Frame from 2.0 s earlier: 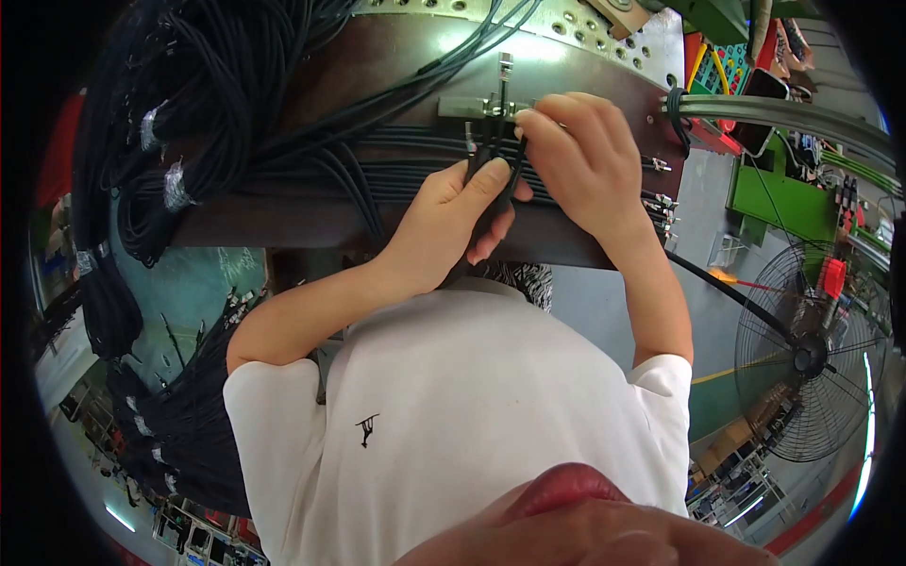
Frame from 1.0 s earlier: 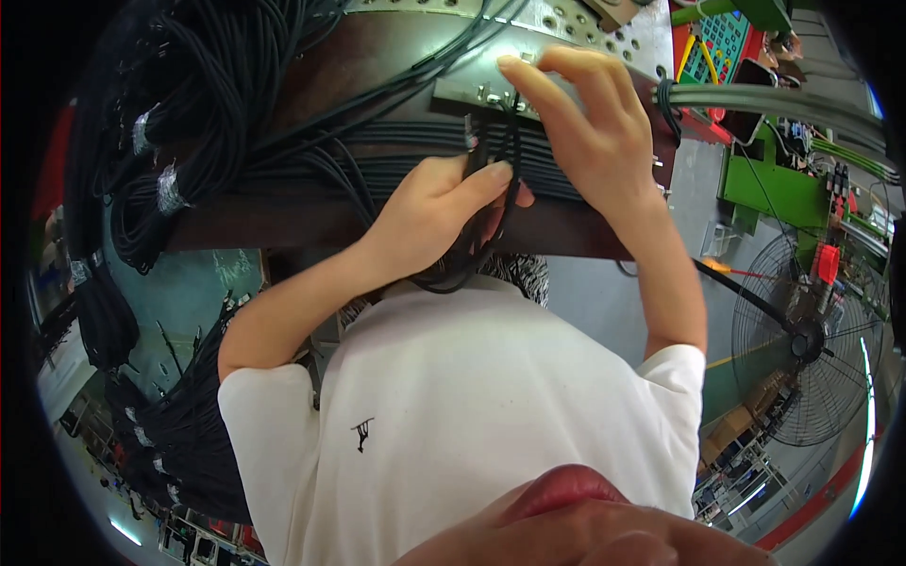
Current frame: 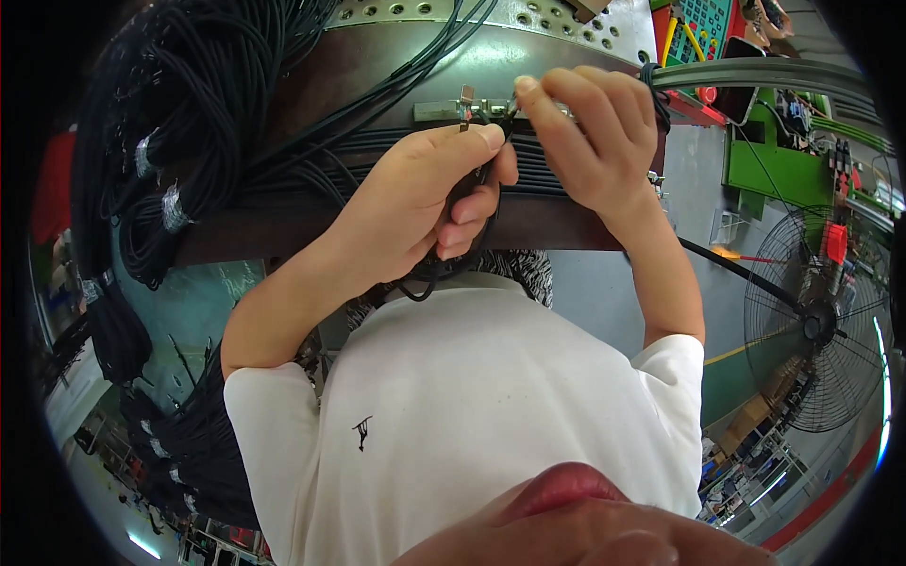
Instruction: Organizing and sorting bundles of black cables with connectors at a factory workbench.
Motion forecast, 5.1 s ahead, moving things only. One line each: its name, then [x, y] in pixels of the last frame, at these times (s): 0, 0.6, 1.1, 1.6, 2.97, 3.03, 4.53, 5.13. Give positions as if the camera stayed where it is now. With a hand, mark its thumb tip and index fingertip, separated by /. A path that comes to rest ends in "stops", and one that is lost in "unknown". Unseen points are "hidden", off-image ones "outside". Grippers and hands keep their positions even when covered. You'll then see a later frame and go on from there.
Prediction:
bunch of black connector cables: [396, 85] [396, 85] [396, 85] [396, 85] [448, 32] [447, 37] hidden hidden
bunch of black connector cables: [474, 184] [473, 187] [499, 190] [551, 166] [521, 194] [521, 194] [433, 38] [469, 37]
left hand: [490, 123]/[506, 182] [480, 117]/[492, 163] [526, 126]/[529, 178] [568, 207]/[548, 208] outside outside outside outside
right hand: [532, 105]/[529, 90] [558, 114]/[557, 103] [546, 117]/[552, 98] [572, 117]/[571, 103] outside outside outside outside

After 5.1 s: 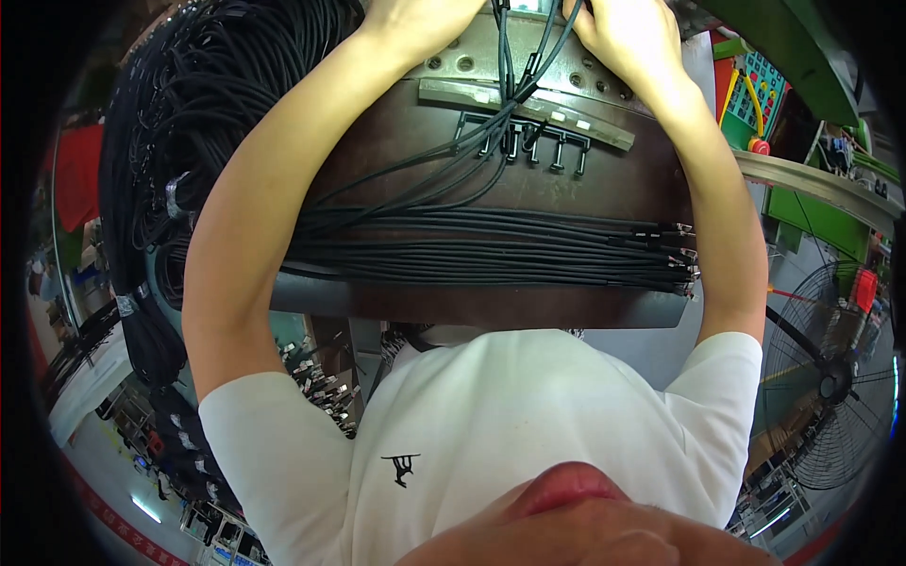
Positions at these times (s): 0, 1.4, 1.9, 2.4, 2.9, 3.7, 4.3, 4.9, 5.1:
bunch of black connector cables: [517, 92] [501, 113] stops
bunch of black connector cables: hidden hidden hidden hidden hidden hidden hidden [640, 217] [675, 240]
black branched plastic runner: [524, 137] [524, 137] [524, 137] [524, 137] [524, 137] [524, 137] [575, 140] hidden hidden
left hand: outside [404, 346]/[408, 320] [396, 306]/[397, 290] [367, 304]/[369, 289] [359, 290]/[362, 282] [453, 359]/[471, 327] [406, 205]/[423, 178] [620, 222]/[604, 178] [675, 255]/[655, 262]
right hand: outside [711, 176]/[716, 161] outside [756, 259]/[761, 237] [614, 286]/[617, 279] [601, 325]/[602, 302] [614, 150]/[636, 133] [664, 283]/[678, 271] [640, 252]/[655, 234]

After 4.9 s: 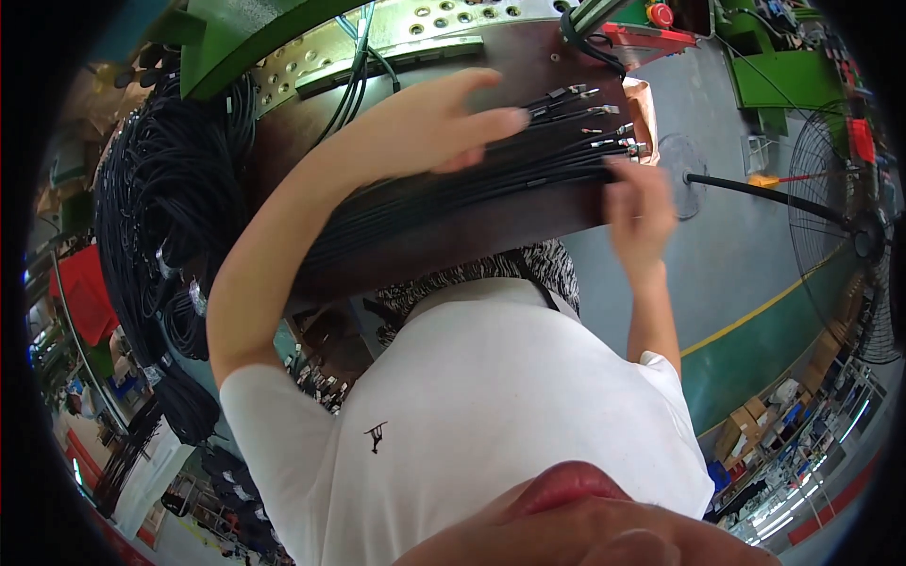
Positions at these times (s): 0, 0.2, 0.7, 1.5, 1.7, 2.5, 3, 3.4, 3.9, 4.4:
slotted metal connector jig: [394, 61] [394, 61] [421, 92] [410, 127] stops
bunch of black connector cables: [535, 113] [566, 110] [459, 184] [418, 210] [417, 206] [415, 217] [440, 213] [446, 205] [448, 191] [502, 152]
left hand: [505, 123]/[490, 99] [568, 122]/[564, 144] [441, 168]/[486, 175] [407, 191]/[430, 185] [407, 190]/[429, 182] [382, 174]/[417, 165] [431, 171]/[457, 189] [394, 154]/[445, 164] [449, 179]/[481, 208] [485, 208]/[487, 177]
right hand: [611, 175]/[617, 154] [560, 149]/[561, 123] [455, 92]/[455, 74] [456, 135]/[414, 127] [456, 140]/[417, 136] [453, 112]/[453, 102] [467, 120]/[437, 104] [504, 116]/[492, 100] [505, 105]/[498, 86] [512, 110]/[515, 98]

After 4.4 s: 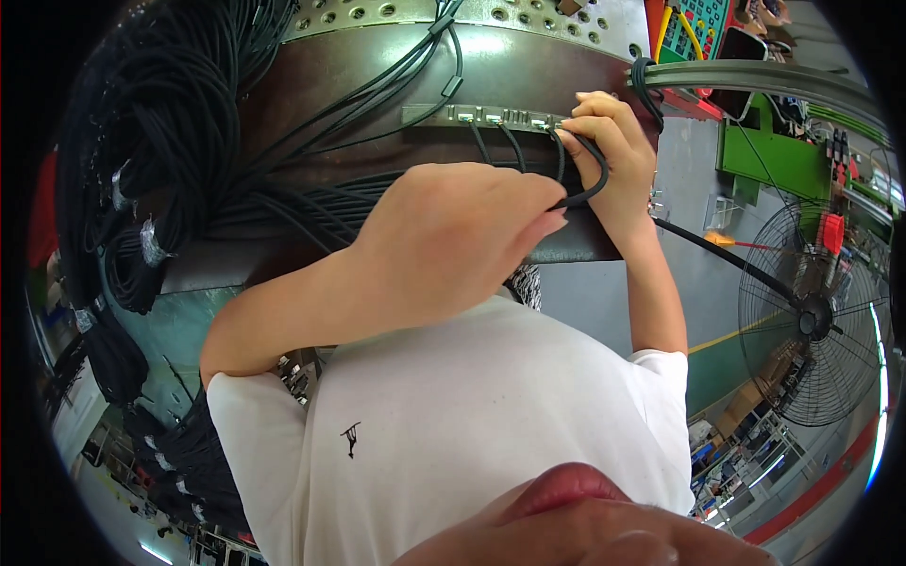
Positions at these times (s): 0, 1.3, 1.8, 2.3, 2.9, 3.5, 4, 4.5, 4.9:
slotted metal connector jig: hidden hidden hidden outside [463, 26] stops
slotted metal connector jig: [495, 117] [495, 117] [495, 117] [495, 117] [448, 43] hidden hidden hidden hidden
bunch of black connector cables: [415, 62] [445, 21] [474, 18] [62, 215] hidden hidden hidden hidden hidden
bunch of black connector cables: [559, 177] [532, 200] [532, 200] [532, 200] [490, 198] [455, 34] stops
black branched plastic runner: hidden hidden hidden [484, 5] [459, 27] stops
left hand: [537, 229]/[547, 200] outside outside unknown
right hand: [559, 130]/[570, 123] outside outside [547, 23]/[558, 18] [514, 67]/[503, 41] outside outside outside [582, 248]/[590, 232]

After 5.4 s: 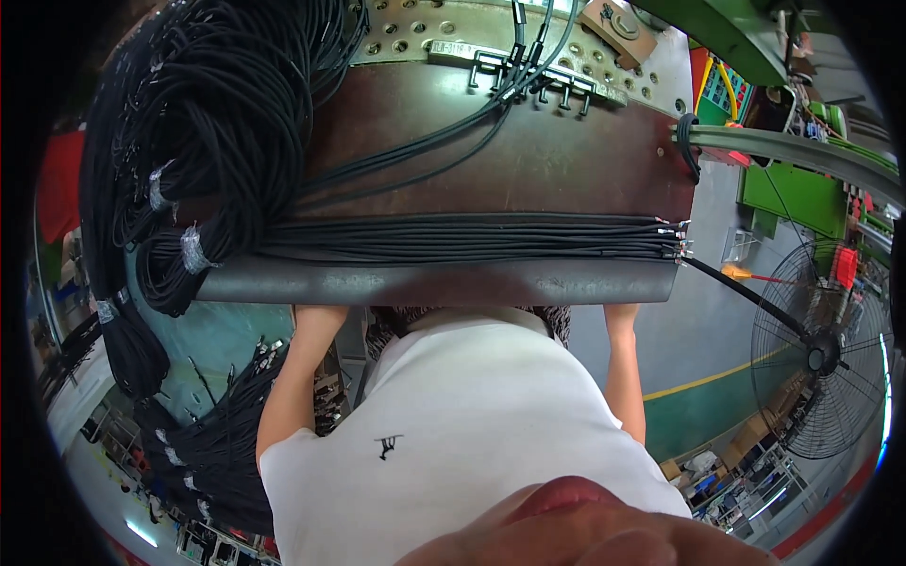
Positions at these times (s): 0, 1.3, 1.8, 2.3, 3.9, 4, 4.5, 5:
slotted metal connector jig: [527, 68] [519, 114] [532, 179] stops
bunch of black connector cables: hidden hidden hidden [587, 206] [474, 218] [474, 214] [512, 226] [479, 229]
black branched plastic runner: [531, 81] [538, 83] [580, 88] hidden hidden hidden hidden hidden
left hand: [343, 280]/[340, 273] [460, 129]/[459, 93] [484, 137]/[492, 105] [377, 248]/[381, 212] [481, 235]/[497, 259] [477, 231]/[493, 256] [510, 247]/[524, 278] [476, 245]/[492, 271]
right hand: [603, 274]/[608, 264] [555, 120]/[582, 108] [619, 104]/[615, 91] [690, 264]/[709, 252] [575, 193]/[579, 185] [581, 215]/[586, 204] [621, 184]/[613, 171] [647, 134]/[613, 136]

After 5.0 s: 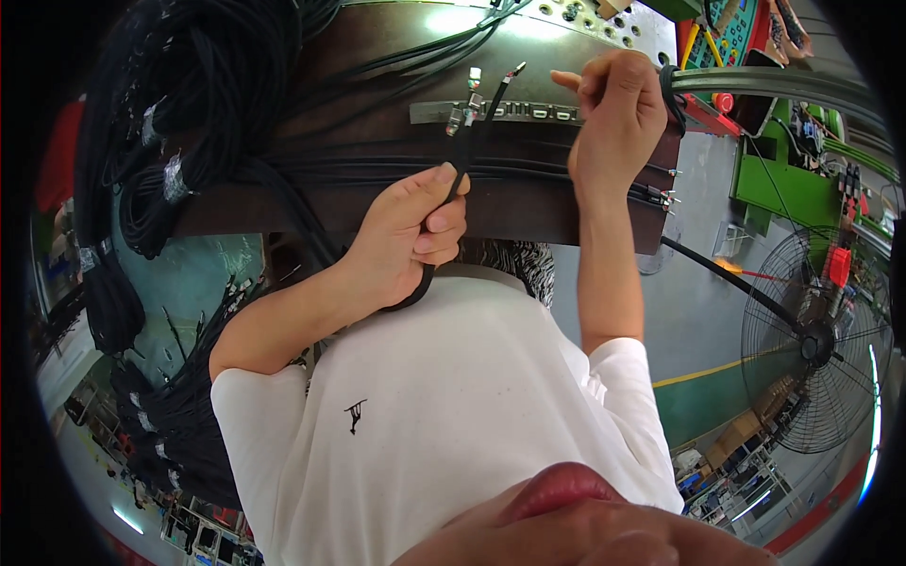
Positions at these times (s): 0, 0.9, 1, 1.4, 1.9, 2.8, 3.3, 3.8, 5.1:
bunch of black connector cables: [456, 170] [348, 133] [341, 136] [310, 112] [364, 158] [420, 210] [295, 142] [262, 134] [449, 157]
left hand: [447, 164]/[462, 191] [362, 115]/[371, 123] [349, 114]/[360, 120] [321, 108]/[338, 112] [380, 166]/[389, 177] [410, 168]/[426, 202] [282, 103]/[295, 121] [256, 107]/[273, 113] [483, 175]/[491, 212]
right hand: [617, 53]/[585, 59] [365, 197]/[378, 193] [373, 193]/[389, 186] [630, 156]/[635, 152] [625, 131]/[615, 105] [593, 104]/[592, 87] [327, 174]/[325, 159] [446, 121]/[452, 120] [587, 112]/[602, 95]

